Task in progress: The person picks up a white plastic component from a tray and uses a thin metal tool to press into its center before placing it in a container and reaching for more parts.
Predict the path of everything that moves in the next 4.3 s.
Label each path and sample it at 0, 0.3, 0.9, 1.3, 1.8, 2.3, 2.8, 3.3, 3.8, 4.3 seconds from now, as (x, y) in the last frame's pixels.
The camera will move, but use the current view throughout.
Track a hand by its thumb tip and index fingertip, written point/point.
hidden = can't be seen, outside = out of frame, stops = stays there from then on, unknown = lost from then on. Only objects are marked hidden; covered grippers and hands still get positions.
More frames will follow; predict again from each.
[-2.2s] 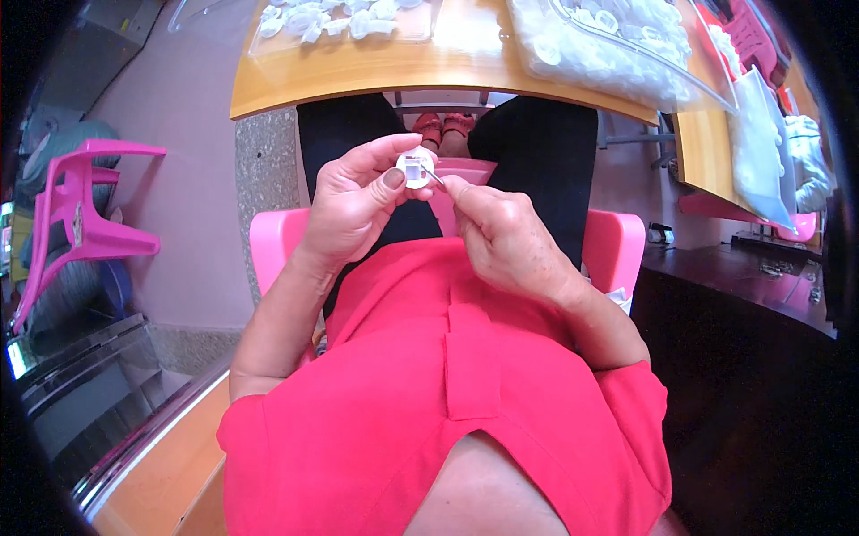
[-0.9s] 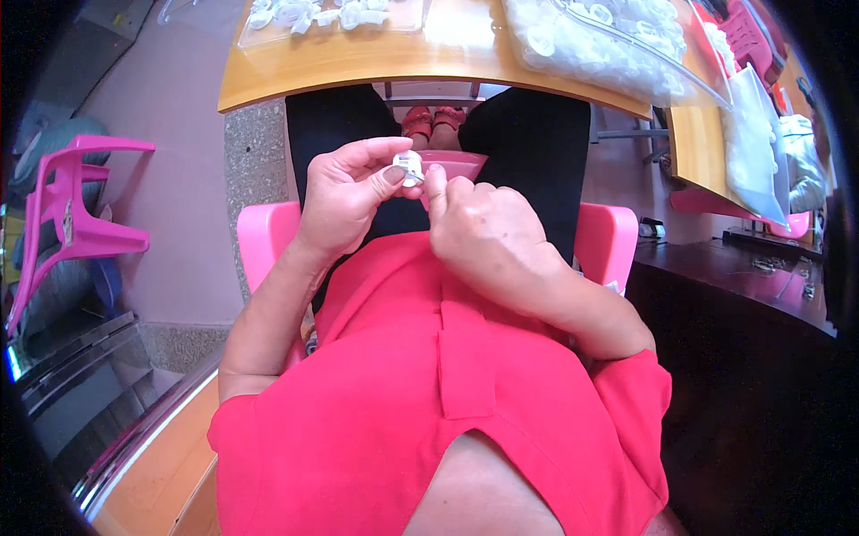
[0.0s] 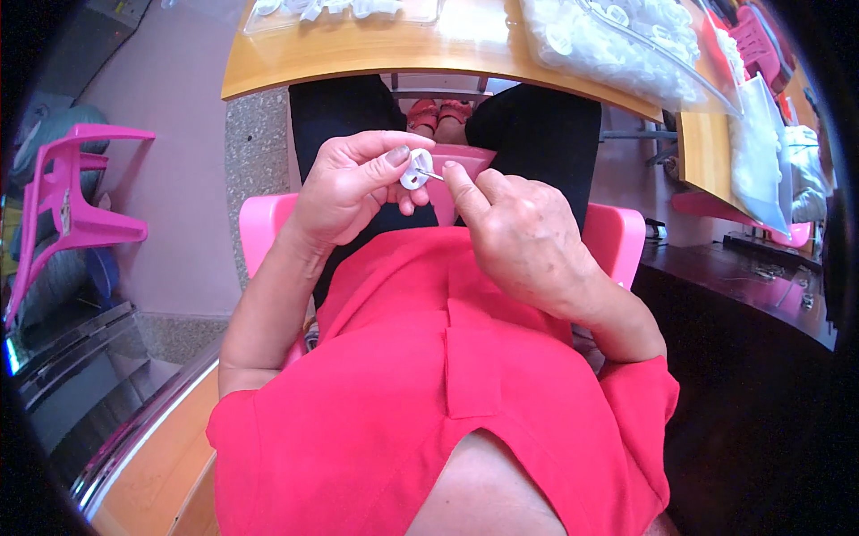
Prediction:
round white plastic component: (416, 169) (414, 172) (428, 203) (428, 200) (411, 188) (416, 180) (432, 188) outside hidden hidden
thin metal tool: (435, 176) (431, 184) (435, 210) (437, 205) (440, 199) (437, 188) (444, 193) (466, 133) (458, 144) (458, 150)
left hand: (403, 154)/(430, 146) (399, 149)/(430, 150) (429, 181)/(443, 189) (427, 173)/(446, 184) (395, 153)/(432, 169) (391, 160)/(429, 155) (410, 176)/(441, 171) unknown
right hand: (474, 213)/(463, 170) (479, 218)/(457, 172) (467, 224)/(476, 214) (481, 230)/(480, 212) (489, 237)/(471, 194) (481, 231)/(473, 195) (497, 227)/(482, 208) (496, 171)/(490, 162) (485, 182)/(476, 170) (486, 189)/(479, 179)

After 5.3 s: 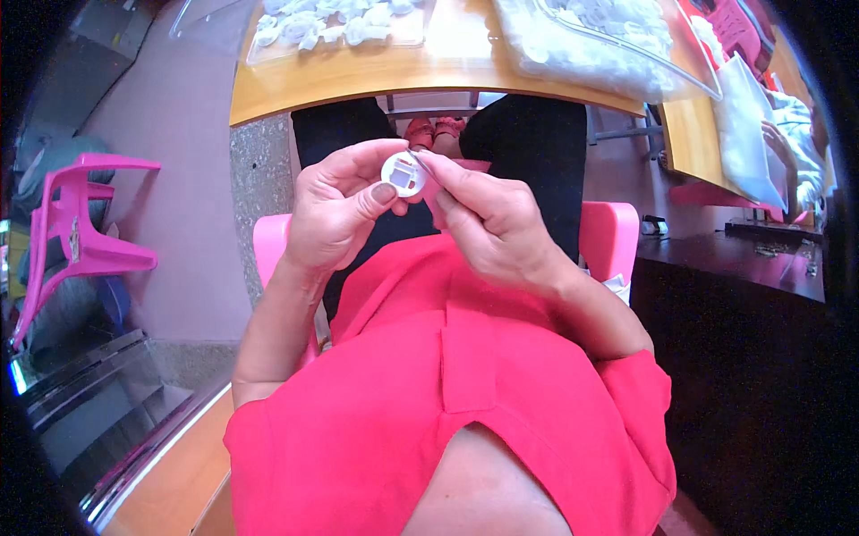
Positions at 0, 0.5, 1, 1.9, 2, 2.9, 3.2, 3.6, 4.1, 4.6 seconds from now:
round white plastic component: (404, 174) (402, 189) (404, 189) (402, 190) (402, 190) (406, 180) (408, 182) (413, 190) (420, 209) (417, 192)
thin metal tool: (416, 158) (430, 198) (428, 202) (424, 194) (424, 194) (426, 183) (426, 185) (429, 190) (431, 207) (433, 195)
left hand: (388, 187)/(397, 143) (392, 203)/(407, 161) (390, 198)/(405, 158) (390, 203)/(406, 167) (389, 203)/(406, 168) (393, 194)/(404, 155) (399, 194)/(408, 157) (408, 206)/(414, 168) (415, 219)/(428, 192) (406, 202)/(421, 171)
right hand: (445, 200)/(421, 154) (466, 234)/(441, 188) (464, 236)/(435, 185) (461, 228)/(427, 189) (461, 228)/(427, 190) (474, 219)/(438, 170) (472, 221)/(438, 170) (469, 225)/(441, 177) (484, 232)/(460, 204) (477, 234)/(455, 184)

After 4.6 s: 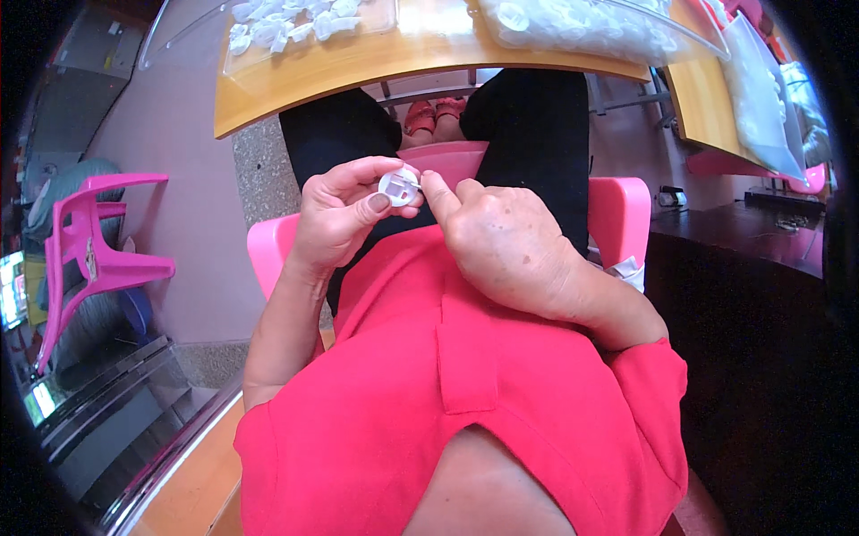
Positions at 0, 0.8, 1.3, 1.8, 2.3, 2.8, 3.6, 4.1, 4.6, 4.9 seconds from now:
round white plastic component: (399, 186) (384, 166) (383, 164) (385, 167) (389, 172) (395, 170) (393, 185) (404, 206) (413, 213) (390, 188)
thin metal tool: (417, 188) (405, 165) (402, 169) (404, 174) (405, 179) (406, 177) (404, 190) (412, 211) (417, 216) (415, 186)
left hand: (386, 199)/(401, 164) (377, 183)/(382, 137) (382, 181)/(378, 140) (385, 187)/(381, 147) (393, 190)/(386, 151) (398, 183)/(400, 150) (376, 179)/(404, 159) (397, 195)/(420, 185) (412, 201)/(433, 195) (374, 176)/(406, 163)
right hand: (469, 225)/(440, 173) (442, 197)/(414, 171) (436, 205)/(415, 168) (439, 219)/(416, 168) (445, 213)/(424, 169) (450, 210)/(426, 167) (450, 214)/(436, 186) (456, 231)/(461, 215) (462, 228)/(457, 208) (473, 210)/(441, 168)

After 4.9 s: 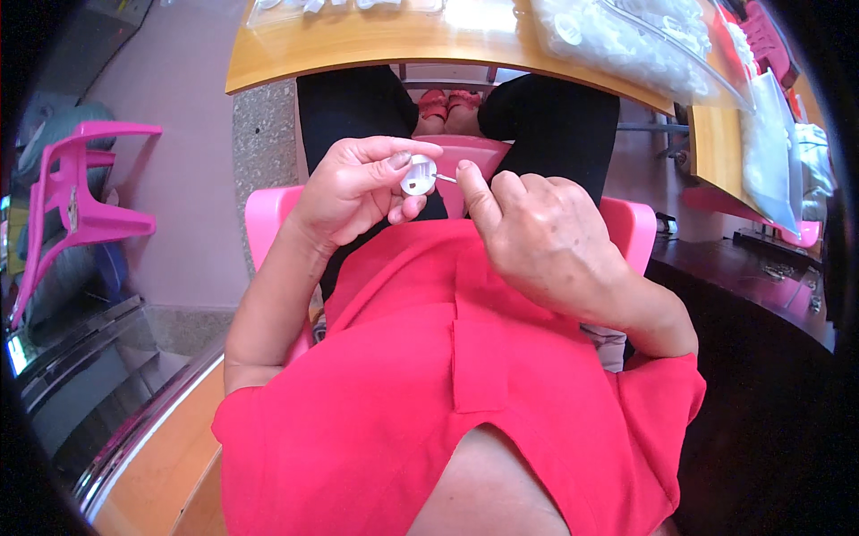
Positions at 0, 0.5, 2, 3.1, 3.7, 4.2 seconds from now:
round white plastic component: hidden hidden hidden (540, 85) (457, 170) (428, 169)
thin metal tool: (446, 178) (436, 191) (467, 159) (565, 75) (455, 106) (478, 137)
left hand: (403, 161)/(438, 153) (411, 165)/(446, 162) (607, 1)/(606, 8) (517, 109)/(534, 96) (435, 171)/(447, 141) (418, 178)/(431, 124)
right hand: (500, 213)/(477, 165) (484, 216)/(464, 175) (495, 187)/(492, 181) (560, 119)/(540, 87) (465, 160)/(453, 139) (498, 183)/(480, 143)

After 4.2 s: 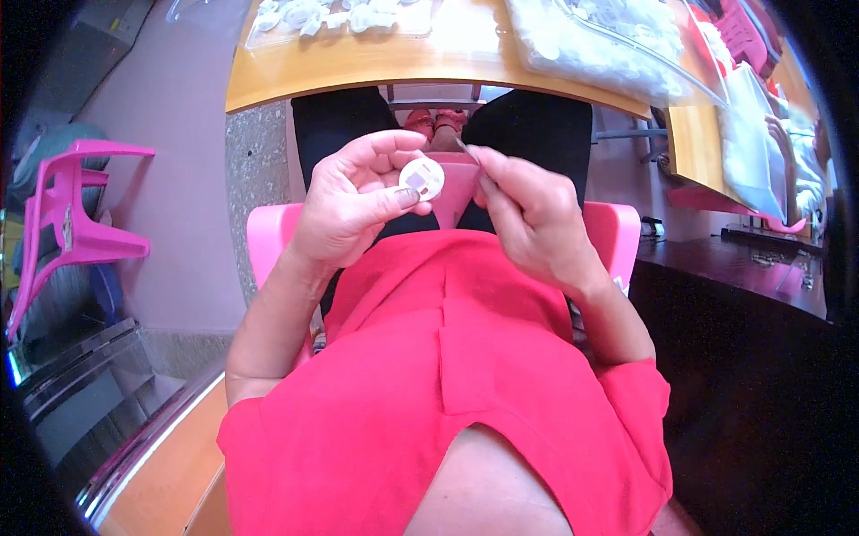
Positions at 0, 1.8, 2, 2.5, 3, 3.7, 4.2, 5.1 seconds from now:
round white plastic component: (421, 180) (423, 176) (426, 177) (429, 182) (432, 188) (432, 201) (427, 190) (418, 171)
thin metal tool: (466, 149) (449, 183) (449, 181) (453, 185) (450, 190) (446, 200) (443, 192) (430, 178)
right hand: (486, 189)/(468, 154) (492, 223)/(460, 172) (494, 222)/(461, 169) (499, 224)/(468, 173) (493, 227)/(463, 178) (499, 230)/(469, 195) (484, 225)/(469, 193) (462, 221)/(442, 174)

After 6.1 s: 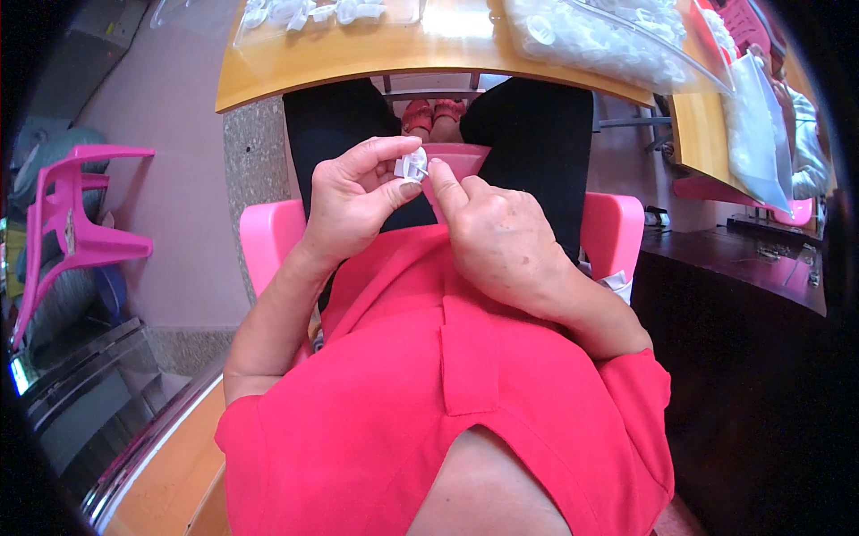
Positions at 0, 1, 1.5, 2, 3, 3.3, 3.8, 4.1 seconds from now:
round white plastic component: (411, 165) (411, 167) (407, 163) (416, 165) (415, 170) (419, 186) (412, 163) (418, 158)
thin metal tool: (424, 172) (421, 175) (436, 173) (433, 170) (421, 177) (423, 192) (443, 157) (436, 165)
left hand: (418, 189)/(418, 144) (416, 186)/(412, 145) (386, 162)/(411, 138) (399, 170)/(417, 143) (402, 164)/(422, 150) (403, 175)/(424, 166) (391, 151)/(421, 143) (399, 156)/(420, 138)
right hand: (460, 212)/(448, 169) (460, 202)/(445, 169) (488, 209)/(458, 168) (474, 207)/(459, 165) (461, 205)/(452, 180) (457, 215)/(454, 195) (494, 200)/(484, 175) (478, 213)/(468, 187)

